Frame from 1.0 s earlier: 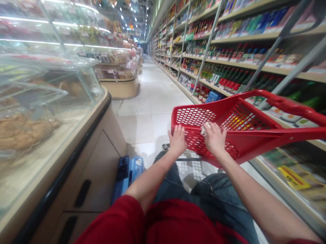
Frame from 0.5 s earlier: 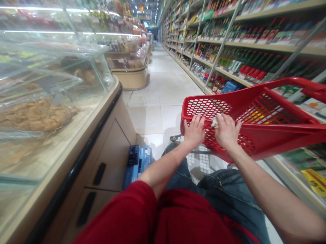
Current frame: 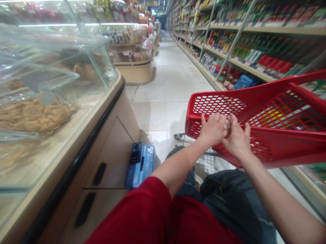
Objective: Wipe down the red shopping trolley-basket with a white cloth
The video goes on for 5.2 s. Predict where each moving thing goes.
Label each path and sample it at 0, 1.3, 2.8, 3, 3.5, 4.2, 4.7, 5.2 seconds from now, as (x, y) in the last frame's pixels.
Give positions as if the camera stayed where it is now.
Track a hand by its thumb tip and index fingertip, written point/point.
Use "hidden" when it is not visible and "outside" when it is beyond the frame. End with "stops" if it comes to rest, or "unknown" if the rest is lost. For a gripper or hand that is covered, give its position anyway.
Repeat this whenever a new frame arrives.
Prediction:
red shopping trolley: (250, 123) (256, 116) (241, 117) stops
white cloth: (228, 124) (193, 114) (201, 114) (215, 116) (218, 131) (200, 134) (204, 134) (203, 135)
left hand: (226, 128)/(226, 118) (194, 114)/(197, 108) (200, 117)/(203, 110) (212, 122)/(217, 115) (222, 136)/(218, 123) (203, 136)/(203, 135) (204, 140)/(203, 136) (205, 135)/(199, 132)
right hand: (221, 132)/(233, 114) (227, 126)/(226, 114) (224, 127)/(226, 117) (224, 127)/(226, 116) (220, 128)/(222, 124) (198, 140)/(202, 129) (203, 135)/(201, 128) (202, 134)/(202, 132)

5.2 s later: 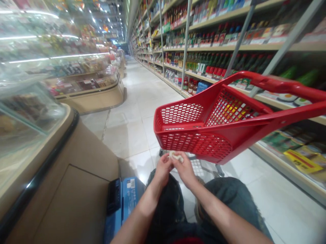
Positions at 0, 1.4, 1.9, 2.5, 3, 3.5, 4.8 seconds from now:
white cloth: (175, 157) (179, 127) (191, 132) (206, 130) (214, 137) (224, 138) (271, 121)
left hand: (176, 158)/(172, 154) (171, 148)/(168, 146) (179, 147)/(178, 137) (188, 150)/(187, 135) (198, 152)/(200, 135) (208, 148)/(213, 132) (232, 142)/(242, 125)
right hand: (173, 158)/(173, 154) (178, 141)/(170, 135) (189, 144)/(183, 137) (202, 142)/(197, 134) (212, 148)/(207, 139) (223, 148)/(216, 139) (260, 136)/(261, 122)

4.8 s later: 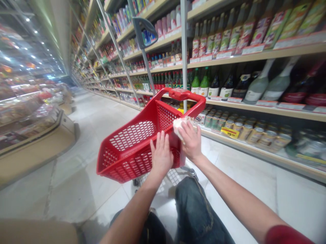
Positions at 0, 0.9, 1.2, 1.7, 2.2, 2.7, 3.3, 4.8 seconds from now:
red shopping trolley: (149, 138) (147, 139) (146, 139) (148, 141) (149, 141) (148, 141) (146, 145) (146, 145)
white cloth: (181, 126) (186, 133) (194, 122) (173, 141) (166, 147) (154, 151) (141, 162) (131, 151)
left hand: (169, 152)/(168, 136) (180, 148)/(179, 133) (178, 148)/(178, 132) (164, 158)/(163, 142) (159, 162)/(157, 146) (148, 165)/(144, 150) (134, 172)/(126, 157) (109, 179)/(108, 168)
right hand: (181, 139)/(176, 130) (189, 142)/(182, 134) (194, 135)/(190, 124) (177, 151)/(169, 143) (169, 158)/(160, 152) (157, 162)/(148, 157) (146, 172)/(137, 169) (133, 152)/(127, 147)

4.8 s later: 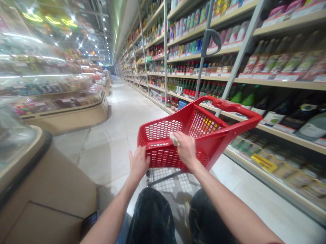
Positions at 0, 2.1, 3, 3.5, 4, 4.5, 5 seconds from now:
red shopping trolley: (186, 139) (188, 144) (187, 152) (180, 145) (180, 143) (180, 140) (177, 140)
white cloth: (174, 139) (208, 141) (203, 148) (195, 150) (196, 164) (199, 162) (195, 162)
left hand: (147, 155)/(147, 146) outside (168, 176)/(164, 179) (181, 179)/(178, 179) (167, 179)/(165, 161) (166, 179)/(167, 161) (167, 178)/(168, 160)
right hand: (176, 141)/(171, 135) (209, 148)/(202, 139) (205, 162)/(196, 150) (197, 163)/(189, 151) (195, 177)/(187, 163) (199, 177)/(191, 163) (196, 174)/(188, 162)

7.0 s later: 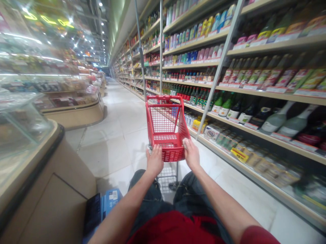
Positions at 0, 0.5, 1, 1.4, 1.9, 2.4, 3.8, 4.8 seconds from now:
red shopping trolley: (167, 130) (167, 130) (167, 130) (168, 128) (169, 130) (169, 130) (167, 138) (164, 141)
white cloth: (185, 142) (183, 143) (181, 146) (174, 149) (162, 146) (165, 148) (159, 135) (149, 136)
left hand: (160, 158)/(162, 147) (159, 160)/(162, 148) (161, 159)/(163, 148) (173, 152)/(175, 144) (158, 149)/(162, 145) (160, 148)/(162, 149) (152, 136)/(156, 131) (143, 136)/(147, 132)
right hand: (185, 149)/(182, 141) (184, 152)/(181, 143) (184, 151)/(180, 143) (174, 154)/(176, 141) (180, 152)/(179, 143) (178, 153)/(179, 145) (181, 148)/(182, 142) (181, 150)/(182, 141)

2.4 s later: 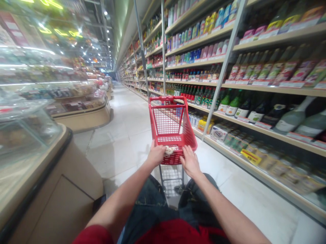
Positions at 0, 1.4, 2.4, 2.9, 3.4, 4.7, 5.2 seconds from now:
red shopping trolley: (172, 132) (170, 141) (166, 143) (163, 144) stops
white cloth: (169, 150) (161, 138) (152, 139) (140, 134) (125, 127) (127, 132) (133, 146)
left hand: (163, 151)/(165, 152) (155, 138)/(159, 134) (145, 139)/(150, 134) (145, 134)/(151, 125) (121, 134)/(120, 116) (120, 140)/(124, 126) (132, 145)/(137, 146)
right hand: (182, 156)/(182, 147) (185, 151)/(186, 144) (185, 153)/(186, 144) (142, 134)/(142, 124) (125, 131)/(126, 122) (132, 136)/(125, 134) (135, 145)/(136, 142)

